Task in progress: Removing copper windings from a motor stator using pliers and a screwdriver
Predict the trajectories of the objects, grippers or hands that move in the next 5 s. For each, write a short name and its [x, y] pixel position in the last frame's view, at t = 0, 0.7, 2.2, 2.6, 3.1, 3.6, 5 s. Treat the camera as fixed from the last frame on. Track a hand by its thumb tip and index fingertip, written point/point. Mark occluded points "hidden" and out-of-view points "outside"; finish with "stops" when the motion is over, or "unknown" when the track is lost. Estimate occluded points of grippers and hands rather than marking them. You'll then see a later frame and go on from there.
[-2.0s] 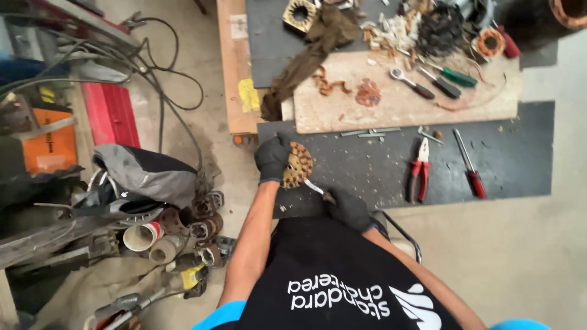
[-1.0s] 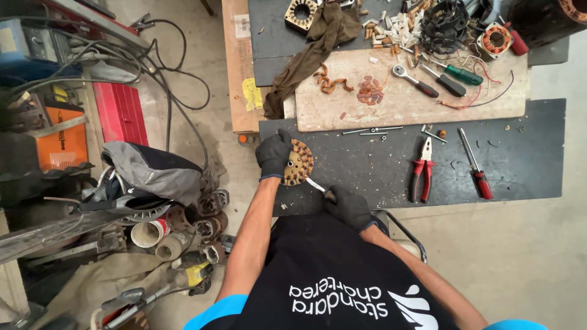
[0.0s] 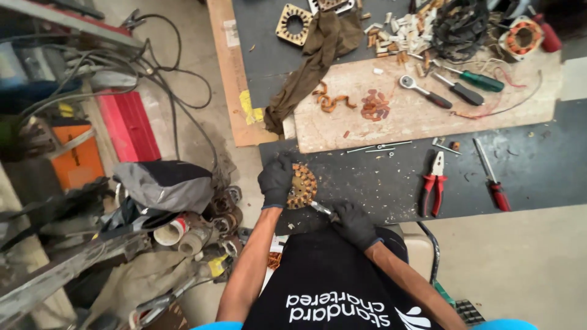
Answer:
black-handled cutting pliers: [330, 215] [334, 213] [331, 211] [332, 213] [336, 212] [334, 217] [335, 228]
right hand: [332, 224]/[336, 207] [337, 227]/[338, 207] [336, 224]/[337, 204] [334, 223]/[336, 204] [339, 224]/[340, 207] [330, 228]/[338, 212] [338, 243]/[331, 238]

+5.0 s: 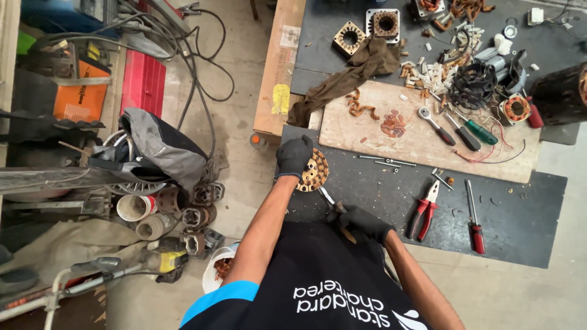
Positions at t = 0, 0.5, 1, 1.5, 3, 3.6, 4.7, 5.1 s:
black-handled cutting pliers: [337, 208] [335, 208] [336, 209] [337, 205] [335, 200] [339, 210] [324, 211] [330, 211]
right hand: [337, 221]/[329, 219] [337, 220]/[333, 221] [344, 222]/[340, 223] [335, 222]/[333, 215] [335, 209]/[343, 199] [334, 223]/[335, 213] [325, 219]/[320, 220] [326, 230]/[325, 220]

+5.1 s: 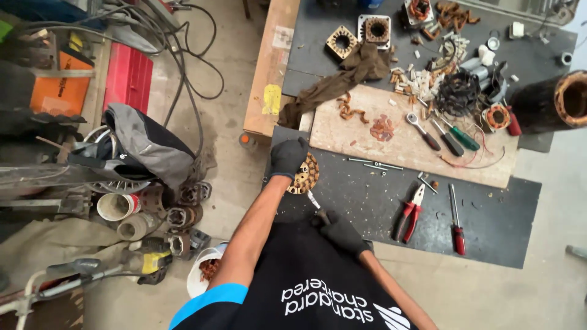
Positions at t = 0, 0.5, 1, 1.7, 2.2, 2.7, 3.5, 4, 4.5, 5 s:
round motor stator with copper windings: [304, 174] [305, 175] [312, 178] [313, 177] [312, 181] [317, 183] [317, 195] [313, 192] [306, 188] [307, 189]
black-handled cutting pliers: [321, 213] [320, 214] [326, 212] [331, 211] [338, 218] [369, 196] [366, 204] stops
red-handled screwdriver: [456, 222] [456, 222] [456, 222] [456, 222] [456, 222] [456, 222] [456, 222] [455, 223] [362, 237] [341, 239]
left hand: [302, 139]/[297, 151] [300, 140]/[299, 152] [306, 144]/[307, 152] [303, 143]/[301, 150] [323, 172]/[315, 152] [326, 185]/[322, 165] [304, 196]/[313, 187] [305, 190]/[310, 183] [305, 214]/[302, 171] [309, 218]/[305, 173]
right hand: [317, 231]/[316, 221] [316, 236]/[312, 214] [324, 230]/[322, 211] [332, 218]/[336, 213] [348, 228]/[354, 239] [370, 209]/[371, 200] [427, 209]/[436, 211] [455, 225]/[457, 223] [367, 249]/[359, 236] [338, 241]/[336, 229]

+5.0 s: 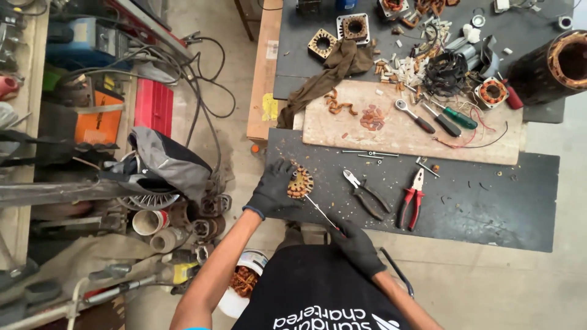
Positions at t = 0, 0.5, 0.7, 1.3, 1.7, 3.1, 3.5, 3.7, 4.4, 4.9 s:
round motor stator with copper windings: [298, 182] [293, 178] [293, 179] [297, 179] [296, 181] [317, 179] [320, 184] [328, 180] [328, 184] [321, 176]
red-handled screwdriver: [333, 225] [309, 215] [307, 215] [312, 206] [308, 207] [330, 211] [326, 215] [326, 215] [325, 214] [321, 204]
left hand: [302, 209]/[296, 168] [299, 196]/[289, 167] [300, 196]/[289, 165] [301, 197]/[291, 165] [302, 198]/[292, 170] [310, 167]/[309, 161] [313, 180]/[314, 167] [325, 178]/[324, 166] [324, 173]/[328, 164] [313, 166]/[320, 154]
right hand: [327, 226]/[327, 216] [310, 242]/[312, 215] [308, 243]/[306, 214] [314, 228]/[316, 208] [309, 228]/[309, 208] [325, 229]/[327, 219] [325, 216]/[320, 231] [318, 236]/[319, 218] [323, 233]/[322, 221] [318, 212]/[317, 225]

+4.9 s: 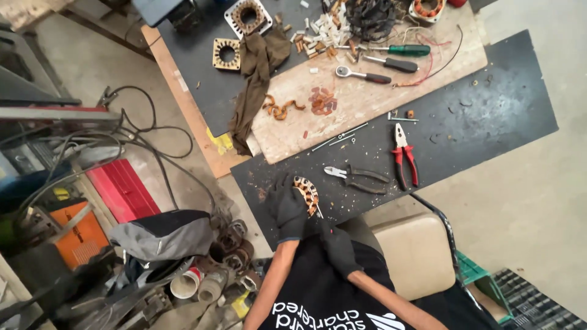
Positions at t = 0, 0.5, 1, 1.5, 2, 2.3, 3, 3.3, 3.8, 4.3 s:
round motor stator with copper windings: [305, 195] [301, 201] [294, 203] [296, 201] [299, 200] [298, 200] [300, 200] [301, 197] [303, 189] [298, 192]
red-handled screwdriver: [321, 217] [317, 220] [311, 222] [313, 219] [313, 218] [311, 217] [311, 214] [312, 210] [317, 195] [454, 147]
left hand: [293, 190]/[293, 173] [288, 192]/[289, 179] [279, 194]/[286, 183] [284, 189]/[290, 176] [286, 188]/[291, 180] [285, 187]/[290, 181] [286, 187]/[290, 179] [287, 182]/[291, 178] [286, 176]/[290, 176] [284, 186]/[276, 173]
right hand: [323, 226]/[329, 239] [318, 226]/[315, 228] [314, 234]/[312, 222] [314, 230]/[314, 225] [311, 233]/[310, 214] [310, 234]/[308, 218] [313, 212]/[313, 212] [309, 205]/[314, 217] [317, 194]/[325, 204] [449, 162]/[460, 144]

